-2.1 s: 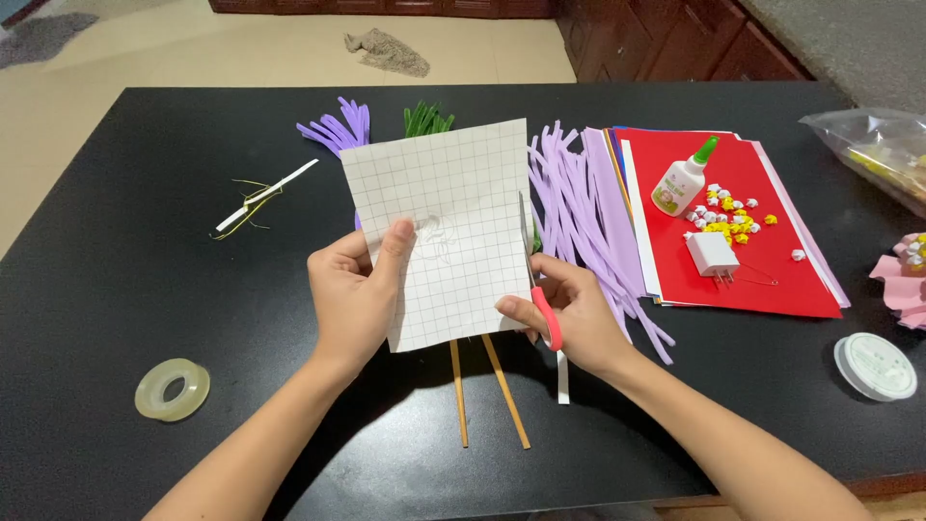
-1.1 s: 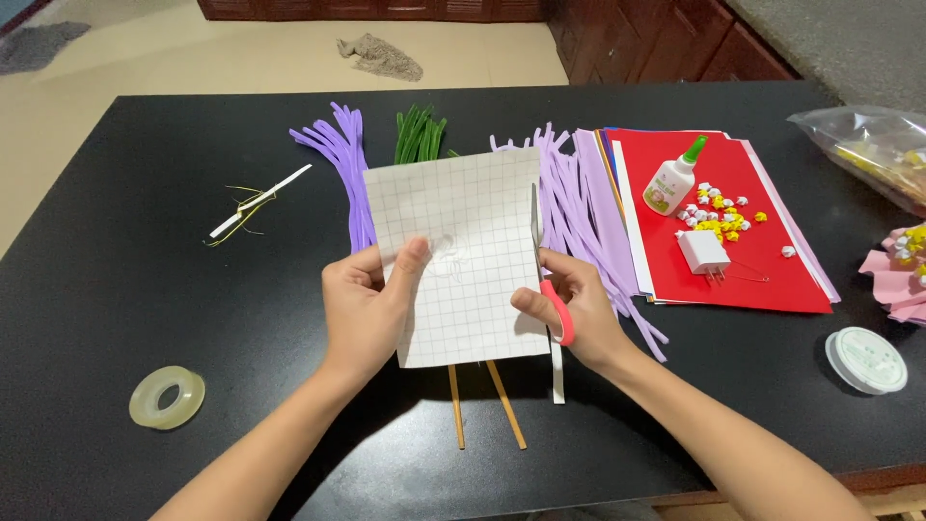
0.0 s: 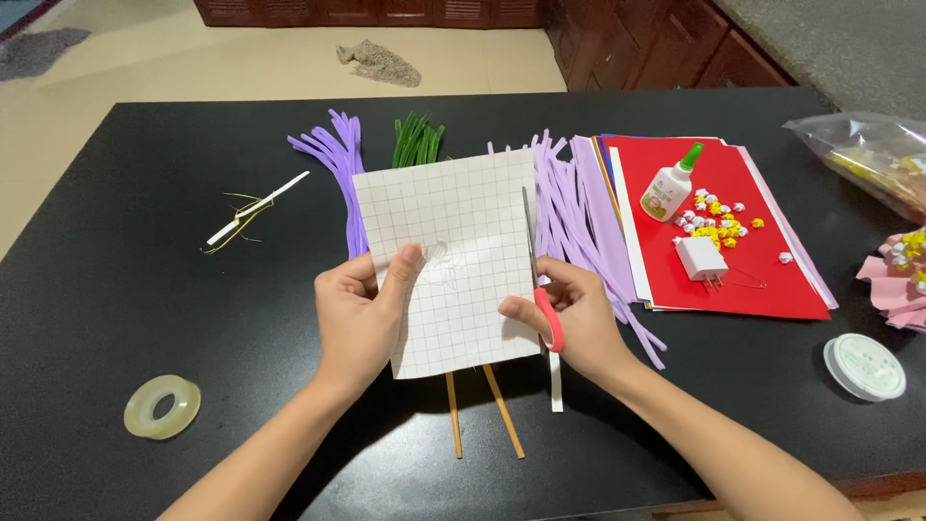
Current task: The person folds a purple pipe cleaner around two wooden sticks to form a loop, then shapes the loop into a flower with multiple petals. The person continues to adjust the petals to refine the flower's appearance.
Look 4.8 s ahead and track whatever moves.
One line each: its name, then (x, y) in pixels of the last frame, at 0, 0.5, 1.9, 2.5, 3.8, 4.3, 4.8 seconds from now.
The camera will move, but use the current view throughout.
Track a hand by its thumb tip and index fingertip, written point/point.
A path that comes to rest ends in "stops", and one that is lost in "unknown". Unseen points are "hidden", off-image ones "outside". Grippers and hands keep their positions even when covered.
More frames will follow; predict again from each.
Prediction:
white grid paper sheet: (451, 265) (476, 288) (472, 287) (296, 293) (251, 268) (227, 286) (227, 286)
red-handled scissors: (538, 284) (562, 275) (552, 267) (521, 297) (252, 328) (254, 319) (254, 319)
pair of wooden sticks: (473, 391) (473, 391) (473, 391) (473, 391) (473, 391) (473, 391) (456, 350)
left hand: (405, 258)/(411, 263) (425, 275)/(432, 281) (438, 266)/(401, 323) (282, 266)/(257, 218) (204, 255)/(201, 247) (374, 245)/(356, 261) (441, 255)/(410, 294)
right hand: (502, 304)/(514, 294) (512, 282)/(519, 277) (511, 281)/(509, 263) (516, 338)/(483, 272) (261, 329)/(274, 321) (495, 248)/(493, 242) (465, 335)/(482, 339)

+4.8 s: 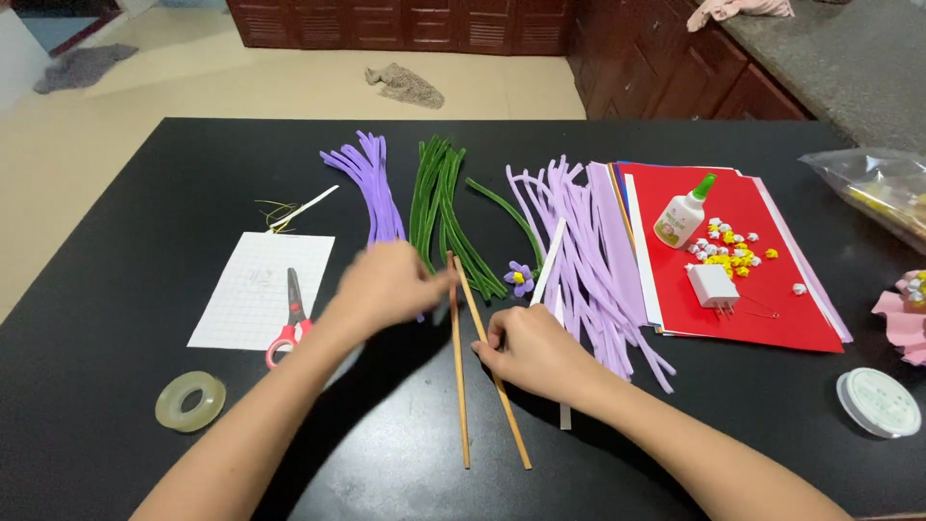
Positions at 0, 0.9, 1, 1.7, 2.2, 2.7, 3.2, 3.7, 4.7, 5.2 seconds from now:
pair of wooden sticks: (473, 357) (475, 299) (478, 293) (478, 289) (469, 280) (510, 264) (511, 269) (544, 236) (484, 366) (500, 296)
purple pipe cleaner: hidden hidden hidden hidden hidden hidden (402, 236) (460, 308) (487, 341) (487, 305)
left hand: (459, 270)/(427, 307) (499, 271)/(484, 286) (491, 260)/(478, 274) (497, 284)/(505, 290) (481, 272)/(489, 294) (378, 211)/(374, 222) (405, 234)/(419, 236) (463, 312)/(464, 323) (484, 350)/(482, 373) (484, 310)/(505, 313)
right hand: (478, 349)/(495, 354) (474, 299)/(462, 340) (483, 296)/(464, 335) (484, 328)/(475, 369) (484, 321)/(471, 366) (516, 266)/(519, 306) (519, 273)/(506, 301) (548, 218)/(563, 274) (490, 355)/(543, 382) (515, 296)/(501, 329)

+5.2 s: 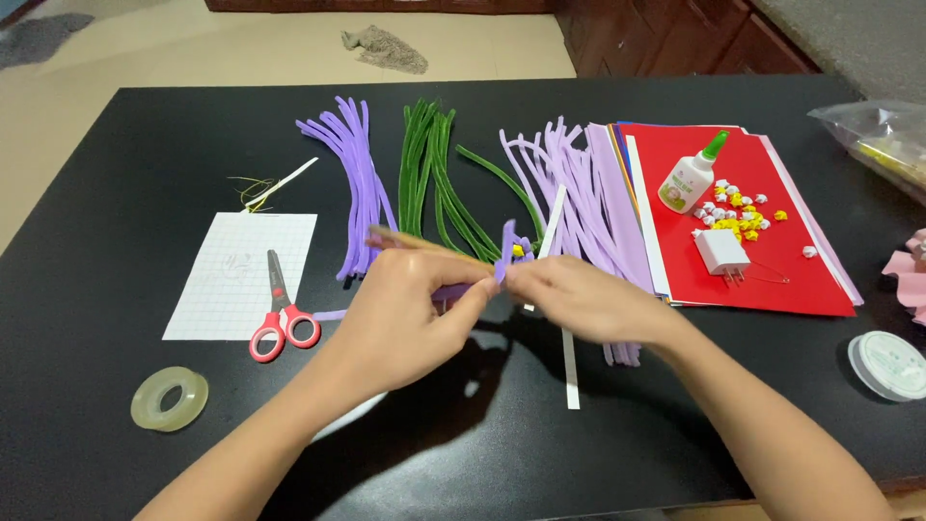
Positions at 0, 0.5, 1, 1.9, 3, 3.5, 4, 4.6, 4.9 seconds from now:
pair of wooden sticks: (499, 272) (516, 267) (486, 350) (507, 265) (495, 292) (502, 254) (484, 336) (491, 321) (482, 279)
purple pipe cleaner: (485, 282) (515, 279) (482, 323) (507, 264) (493, 291) (504, 255) (492, 331) (489, 317) (496, 281)
left hand: (483, 289)/(505, 291) (499, 301)/(507, 322) (479, 334)/(486, 349) (484, 278)/(503, 279) (466, 286)/(472, 297) (480, 271)/(494, 272) (479, 339)/(483, 350) (469, 309)/(466, 315) (469, 295)/(473, 290)
right hand: (515, 271)/(500, 307) (523, 243)/(558, 311) (491, 341)/(552, 367) (510, 236)/(544, 308) (495, 279)/(531, 333) (510, 240)/(545, 302) (493, 316)/(555, 347) (492, 307)/(541, 353) (499, 270)/(537, 325)

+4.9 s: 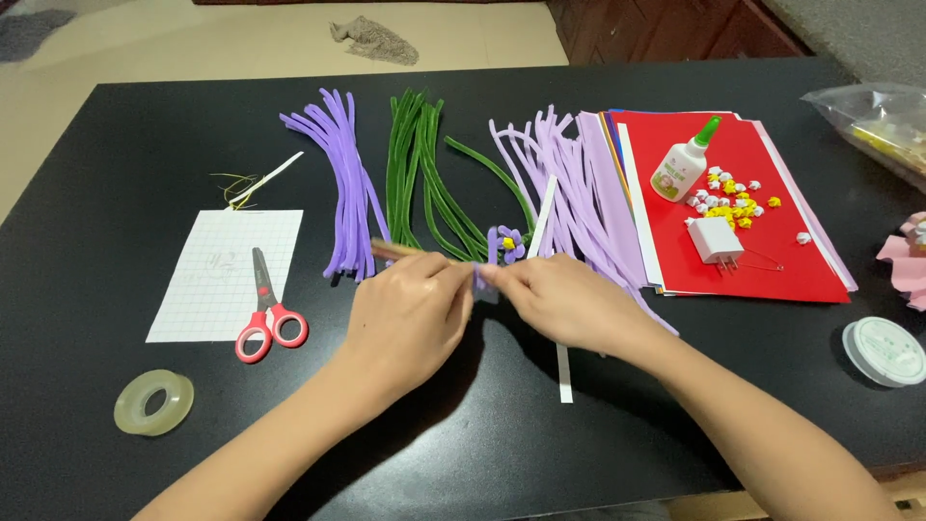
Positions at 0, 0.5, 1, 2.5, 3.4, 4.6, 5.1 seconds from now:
pair of wooden sticks: (470, 272) (494, 239) (474, 308) (479, 295) (488, 309) (501, 226) (495, 230)
purple pipe cleaner: (485, 274) (494, 238) (490, 303) (488, 292) (480, 309) (480, 252) (483, 256)
left hand: (457, 288)/(461, 284) (466, 246)/(474, 238) (468, 305)/(479, 300) (468, 305)/(488, 250) (469, 320)/(502, 281) (468, 254)/(476, 239) (470, 259)/(480, 250)
right hand: (487, 262)/(527, 317) (503, 214)/(540, 283) (496, 293)/(540, 328) (493, 285)/(493, 294) (485, 305)/(485, 304) (479, 250)/(462, 230) (479, 249)/(457, 237)

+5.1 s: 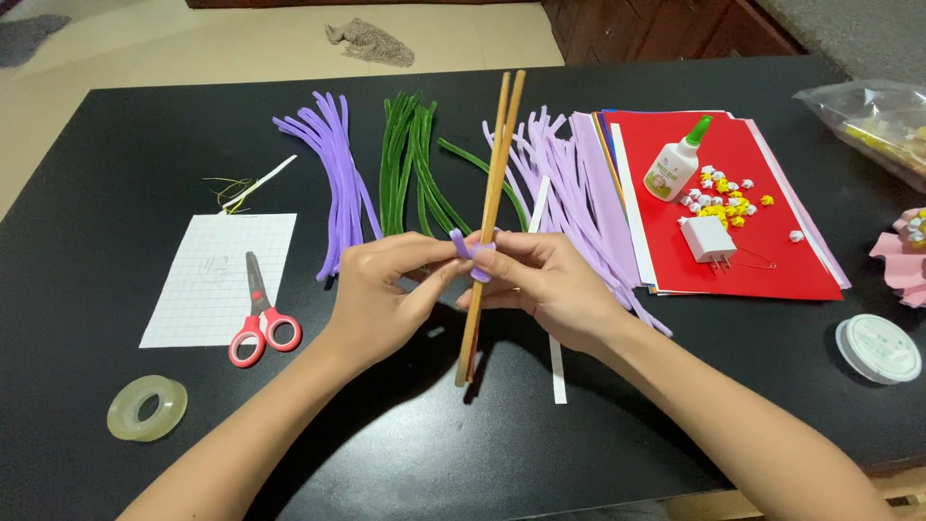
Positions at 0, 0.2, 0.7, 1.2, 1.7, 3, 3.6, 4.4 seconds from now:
pair of wooden sticks: (488, 232) (484, 246) (480, 231) (441, 355) (496, 273) (472, 305) (320, 249) (468, 376)
purple pipe cleaner: (476, 258) (475, 263) (473, 265) (474, 302) (455, 242) (465, 298) (498, 269) (490, 267)
left hand: (463, 261)/(473, 252) (463, 264)/(473, 260) (469, 261)/(476, 261) (460, 308)/(471, 308) (447, 244)/(459, 235) (471, 238)/(475, 270) (303, 158)/(307, 193) (497, 294)/(485, 243)
right hand: (471, 251)/(450, 239) (478, 250)/(449, 246) (474, 267)/(457, 237) (471, 315)/(447, 326) (495, 265)/(470, 226) (466, 270)/(440, 297) (503, 250)/(484, 282) (496, 240)/(484, 245)

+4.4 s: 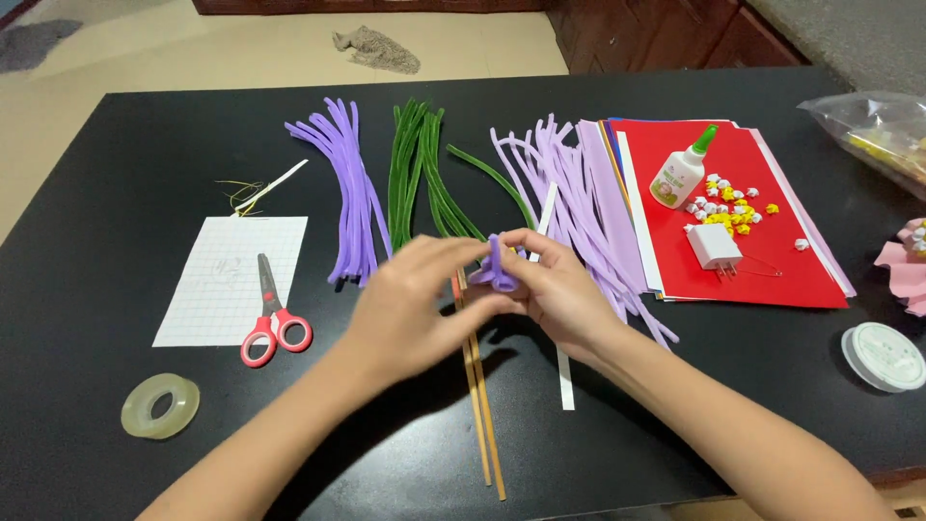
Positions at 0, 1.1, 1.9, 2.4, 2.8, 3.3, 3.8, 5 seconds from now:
purple pipe cleaner: (496, 272) (476, 255) (482, 263) (483, 257) (482, 261) (481, 269) (469, 298) (481, 261)
left hand: (504, 299)/(493, 248) (481, 268)/(486, 239) (478, 275)/(489, 257) (478, 262)/(476, 249) (463, 268)/(484, 256) (453, 274)/(473, 268) (452, 295)/(469, 288) (466, 257)/(478, 242)
right hand: (503, 245)/(491, 250) (484, 257)/(467, 240) (501, 268)/(482, 243) (514, 262)/(486, 259) (505, 275)/(481, 262) (490, 275)/(482, 271) (483, 298)/(471, 295) (504, 266)/(480, 256)

